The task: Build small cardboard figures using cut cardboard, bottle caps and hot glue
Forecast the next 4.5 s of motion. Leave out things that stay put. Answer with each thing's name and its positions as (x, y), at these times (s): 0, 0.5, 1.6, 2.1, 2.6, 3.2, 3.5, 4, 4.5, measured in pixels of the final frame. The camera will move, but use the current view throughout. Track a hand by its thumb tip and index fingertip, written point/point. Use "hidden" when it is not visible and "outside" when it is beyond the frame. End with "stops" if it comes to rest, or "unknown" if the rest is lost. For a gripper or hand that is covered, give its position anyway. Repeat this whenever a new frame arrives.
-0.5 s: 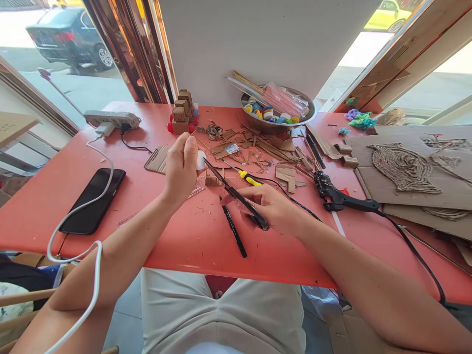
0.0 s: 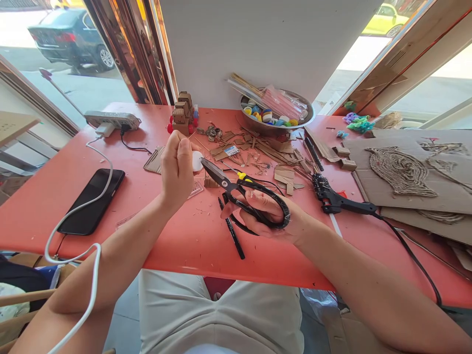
white bottle cap: (197, 161) (207, 159) (216, 151) (211, 149) (210, 145) (214, 149) (215, 153) (214, 153) (212, 150)
white bottle cap: hidden (200, 172) (199, 159) (194, 156) (191, 155) (202, 166) (204, 168) (196, 159) (195, 157)
black-handled scissors: (236, 193) (243, 182) (244, 176) (239, 180) (243, 182) (245, 175) (244, 178) (241, 185) (247, 184)
left hand: (192, 123)/(191, 154) (217, 125)/(207, 168) (223, 150)/(216, 142) (220, 146)/(210, 140) (218, 146)/(206, 138) (218, 134)/(216, 145) (222, 139)/(215, 151) (223, 145)/(214, 148) (218, 148)/(215, 145)
right hand: (238, 192)/(228, 209) (239, 189)/(240, 193) (250, 187)/(251, 183) (237, 189)/(239, 189) (235, 189)/(229, 201) (242, 187)/(247, 179) (241, 183)/(244, 178) (233, 192)/(235, 198) (247, 183)/(236, 206)

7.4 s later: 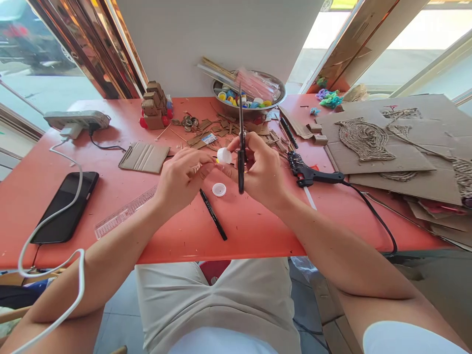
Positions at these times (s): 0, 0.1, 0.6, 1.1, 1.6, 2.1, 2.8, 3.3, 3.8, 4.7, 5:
white bottle cap: (224, 155) (220, 160) (216, 167) (216, 171) (215, 165) (213, 164) (188, 139) (182, 137) (179, 138) (173, 132) (171, 130)
black-handled scissors: (241, 148) (237, 152) (237, 153) (242, 156) (249, 152) (242, 150) (218, 163) (217, 165) (215, 168) (208, 172) (209, 163)
left hand: (216, 162)/(212, 169) (216, 156)/(210, 156) (216, 163)/(218, 156) (220, 167)/(215, 167) (214, 165)/(220, 152) (212, 164)/(216, 146) (187, 129)/(186, 116) (182, 126)/(181, 120) (182, 128)/(177, 126) (183, 133)/(173, 125) (178, 132)/(169, 120)
right hand: (207, 160)/(227, 154) (202, 165)/(223, 160) (200, 172)/(219, 164) (200, 182)/(222, 166) (203, 169)/(222, 163) (204, 164)/(222, 159) (212, 177)/(221, 177) (210, 175)/(218, 170) (207, 181)/(216, 178) (196, 175)/(199, 192) (211, 161)/(204, 188)

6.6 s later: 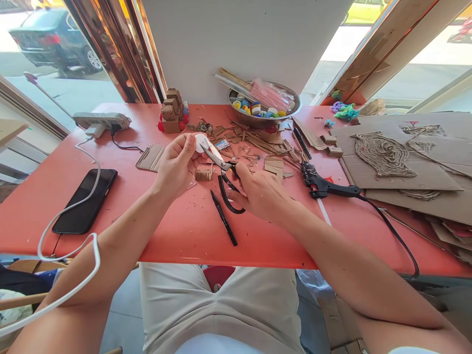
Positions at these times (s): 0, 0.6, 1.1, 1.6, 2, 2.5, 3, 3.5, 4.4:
white bottle cap: (201, 144) (198, 145) (199, 141) (183, 132) (191, 161) (171, 145) hidden hidden (220, 188)
black-handled scissors: (228, 172) (229, 172) (233, 172) (249, 150) (233, 171) (240, 161) (235, 164) (260, 161) (255, 162)
left hand: (198, 124)/(196, 146) (196, 121)/(195, 144) (200, 125)/(198, 134) (187, 119)/(181, 126) (192, 114)/(201, 143) (203, 134)/(187, 146) (209, 142)/(196, 154) (162, 124)/(156, 138) (230, 142)/(241, 174)
right hand: (222, 187)/(230, 180) (224, 179)/(232, 174) (232, 173)/(237, 193) (254, 155)/(248, 177) (226, 185)/(232, 177) (240, 172)/(246, 162) (236, 173)/(241, 163) (261, 165)/(267, 157) (214, 192)/(207, 187)

